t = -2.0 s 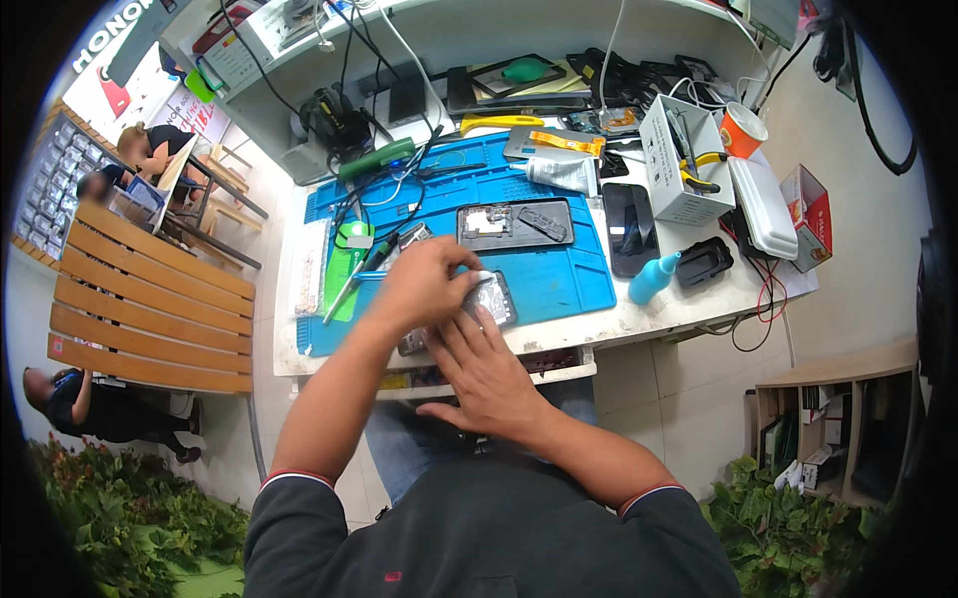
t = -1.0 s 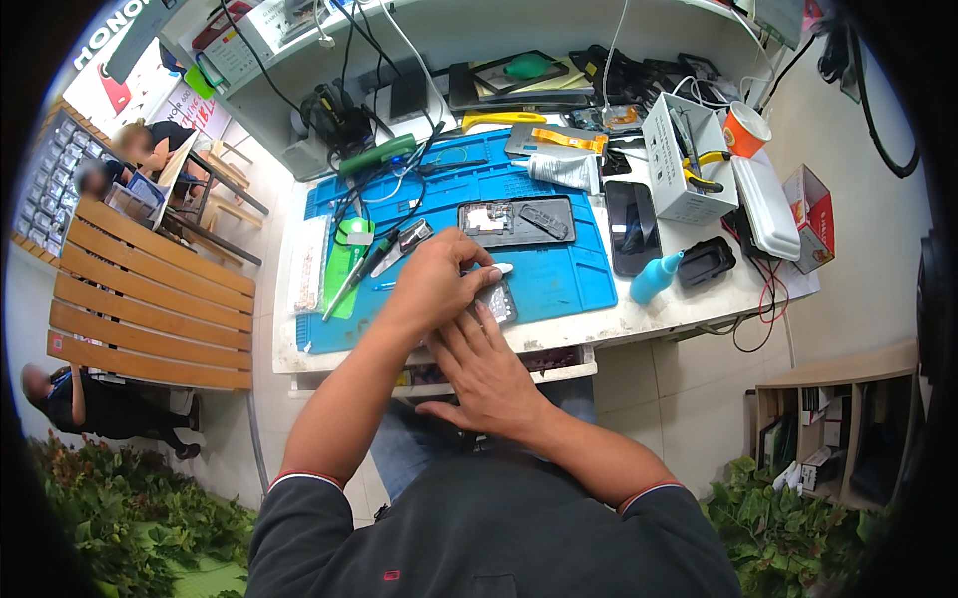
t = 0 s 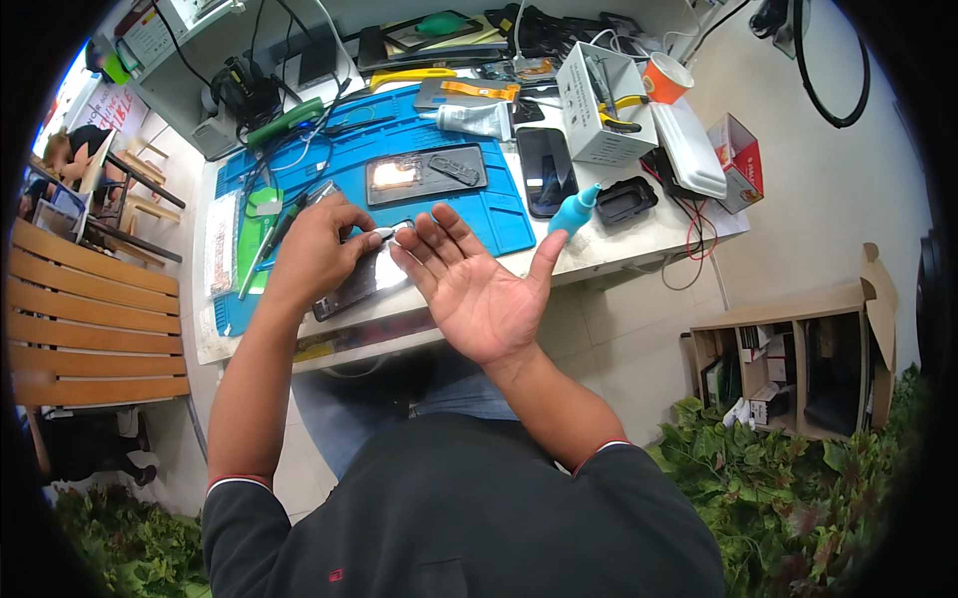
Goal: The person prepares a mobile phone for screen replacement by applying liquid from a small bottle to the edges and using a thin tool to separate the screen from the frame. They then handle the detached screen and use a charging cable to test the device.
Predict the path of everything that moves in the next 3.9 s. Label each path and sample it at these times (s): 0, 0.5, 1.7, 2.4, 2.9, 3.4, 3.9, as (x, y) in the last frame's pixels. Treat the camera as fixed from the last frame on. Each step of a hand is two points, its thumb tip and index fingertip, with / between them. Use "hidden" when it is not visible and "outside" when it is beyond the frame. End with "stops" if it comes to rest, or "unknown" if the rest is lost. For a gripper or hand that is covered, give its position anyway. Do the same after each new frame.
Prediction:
thin blue tool with white tip: (386, 232) (380, 232) (386, 230) (363, 243) (355, 251) (363, 245) (311, 304)
left hand: (376, 240)/(368, 231) (380, 239)/(372, 230) (389, 233)/(379, 225) (367, 245)/(360, 237) (359, 254)/(357, 243) (368, 248)/(361, 238) (312, 305)/(308, 292)
right hand: (573, 235)/(438, 206) (522, 226)/(476, 279) (373, 332)/(379, 269) (377, 330)/(381, 271) stops

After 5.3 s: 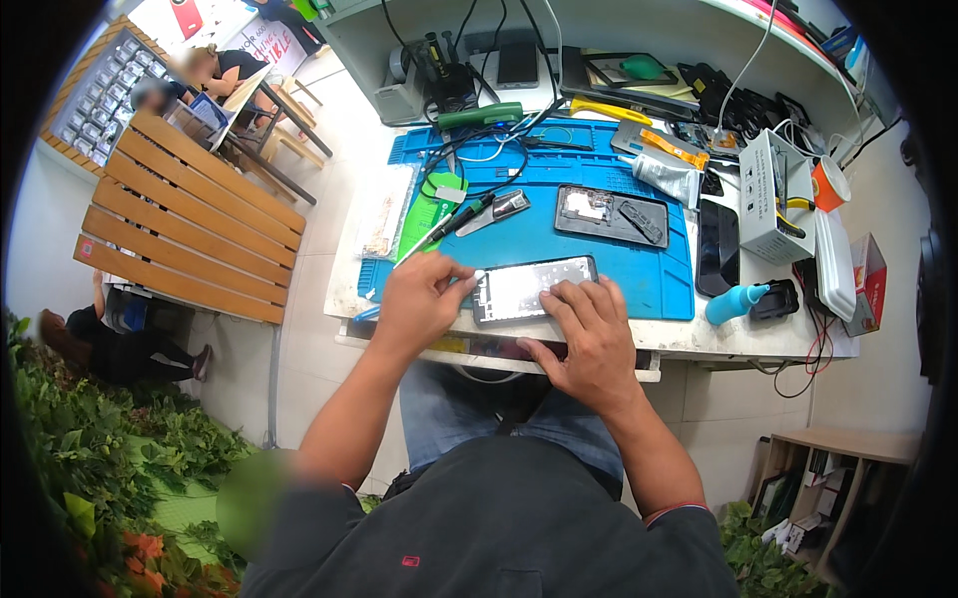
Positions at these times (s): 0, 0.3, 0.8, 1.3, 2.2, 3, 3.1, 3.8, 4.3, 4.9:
thin blue tool with white tip: (469, 280) (473, 274) (467, 278) (478, 272) (441, 265) (497, 252) (476, 276) (484, 268) (493, 259) (494, 254)
left hand: (471, 280)/(468, 271) (471, 279)/(465, 271) (472, 279)/(466, 272) (476, 275)/(471, 268) (438, 268)/(436, 257) (492, 260)/(489, 254) (478, 274)/(475, 268) (482, 270)/(480, 265) (490, 263)/(488, 257) (497, 256)/(493, 249)
right hand: (529, 342)/(547, 295) (529, 341)/(547, 296) (528, 342)/(548, 296) (529, 341)/(549, 294) (544, 318)/(544, 258) (532, 321)/(565, 292) stops

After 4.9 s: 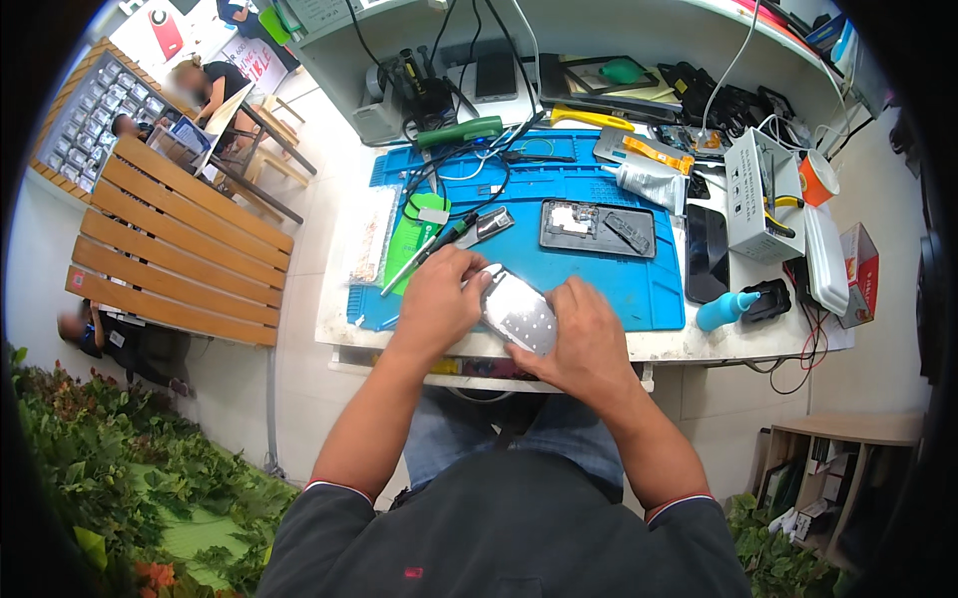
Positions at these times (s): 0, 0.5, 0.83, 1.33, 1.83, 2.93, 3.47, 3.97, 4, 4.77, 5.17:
thin blue tool with white tip: (482, 274) (458, 300) (466, 301) (462, 309) (448, 302) (435, 221) (482, 286) (483, 283) (482, 283) (439, 245) (452, 264)
small turquoise squeeze bottle: (724, 309) (724, 309) (724, 309) (724, 309) (724, 309) (727, 307) (565, 265) (557, 275) (557, 275) (741, 332) (739, 328)
left hand: (485, 276)/(480, 268) (457, 304)/(454, 296) (469, 314)/(466, 306) (466, 316)/(463, 312) (485, 316)/(480, 307) (437, 226)/(436, 220) (473, 293)/(481, 281) (476, 294)/(482, 282) (475, 293)/(481, 282) (431, 254)/(436, 245) (450, 268)/(450, 260)
right hand: (518, 344)/(551, 309) (520, 344)/(553, 308) (521, 344)/(554, 308) (515, 342)/(554, 299) (534, 284)/(539, 288) (701, 309)/(729, 292) (608, 264)/(586, 232) (592, 270)/(579, 245) (593, 270)/(578, 244) (715, 327)/(751, 315) (653, 368)/(688, 352)

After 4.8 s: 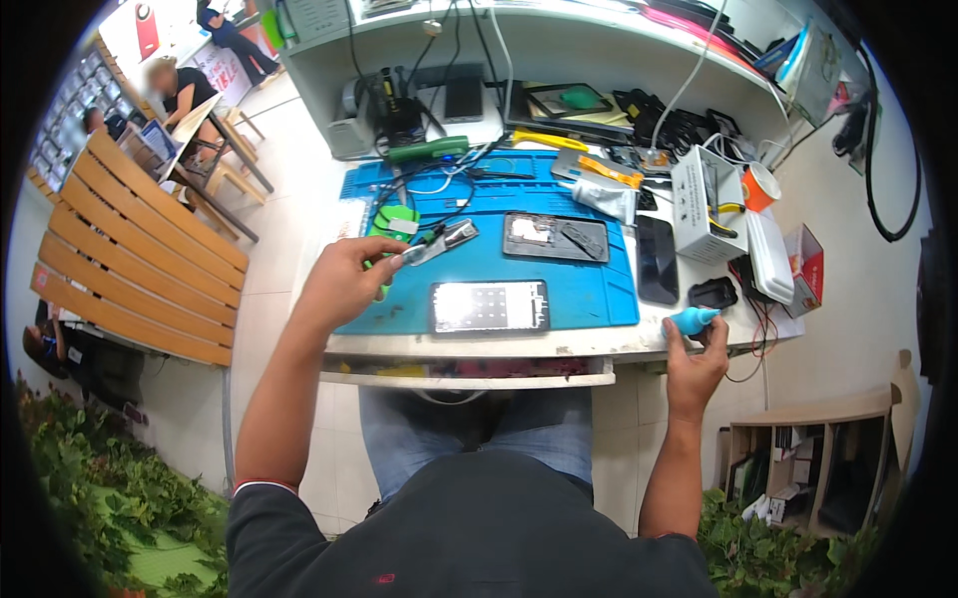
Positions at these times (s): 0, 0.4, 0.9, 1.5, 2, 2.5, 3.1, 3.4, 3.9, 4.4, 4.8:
thin blue tool with white tip: (404, 256) (416, 274) (431, 285) (420, 286) (419, 289) (459, 288) (391, 271) (437, 281) (433, 283) (425, 285) (463, 284)
left hand: (398, 263)/(401, 256) (414, 278)/(413, 271) (430, 287)/(427, 280) (420, 287)/(415, 280) (426, 292)/(426, 283) (455, 293)/(458, 283) (470, 292)/(473, 285) (441, 290)/(443, 280) (431, 289)/(431, 281) (435, 289)/(435, 279) (460, 287)/(456, 278)
right hand: (665, 321)/(698, 306) (611, 360)/(642, 341) (441, 391)/(452, 322) unknown

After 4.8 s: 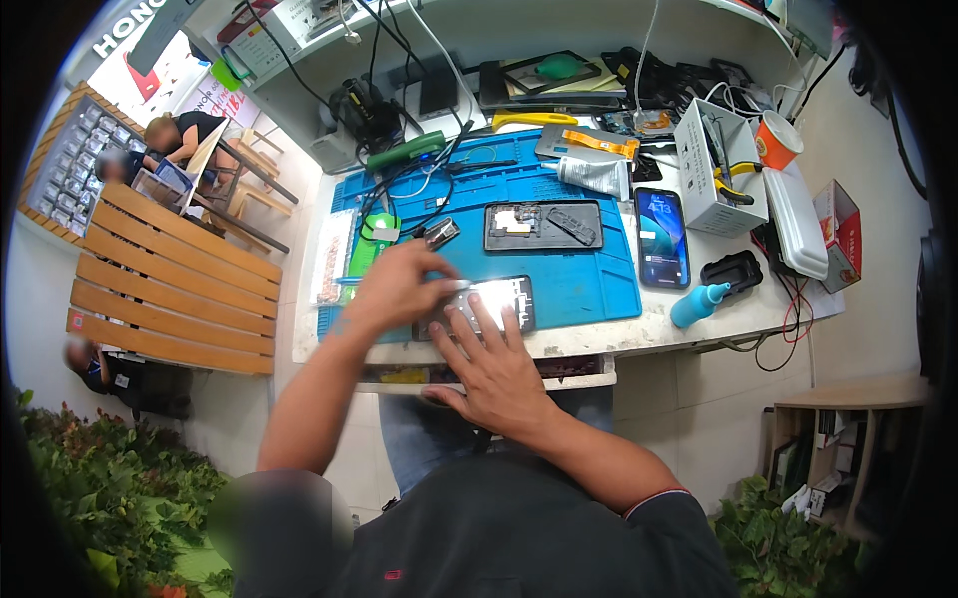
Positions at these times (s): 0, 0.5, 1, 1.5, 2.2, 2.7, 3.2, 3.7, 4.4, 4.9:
thin blue tool with white tip: (454, 284) (460, 284) (471, 284) (473, 283) (515, 276) (520, 276) (527, 285) (514, 272) (523, 283) (516, 276)
left hand: (450, 288)/(447, 278) (454, 287)/(452, 276) (464, 288)/(463, 277) (479, 284)/(478, 275) (515, 284)/(519, 271) (521, 288)/(527, 274) (522, 288)/(526, 274) (513, 277)/(517, 265) (516, 285)/(517, 272) (516, 287)/(522, 272)

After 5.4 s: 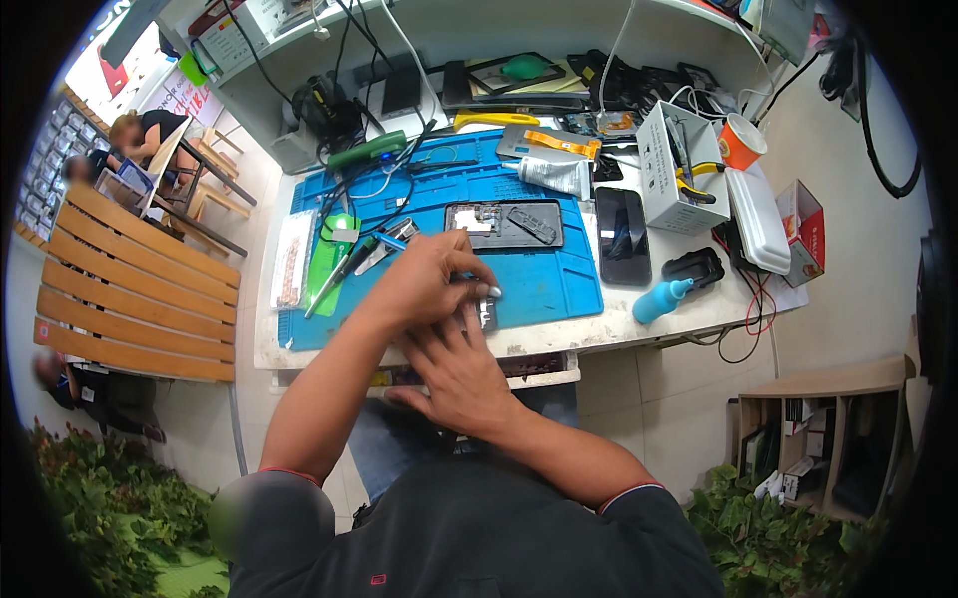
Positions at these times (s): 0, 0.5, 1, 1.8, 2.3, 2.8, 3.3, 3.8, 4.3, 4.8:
thin blue tool with white tip: (486, 287) (484, 275) (485, 274) (445, 280) (439, 282) (456, 278) (478, 275) (479, 275) (455, 280) (455, 286)
left hand: (483, 292)/(489, 281) (482, 282)/(489, 270) (484, 290)/(491, 276) (453, 289)/(451, 273) (443, 285)/(439, 274) (456, 282)/(452, 269) (469, 280)/(461, 269) (466, 280)/(461, 270) (449, 285)/(450, 273) (451, 289)/(452, 278)

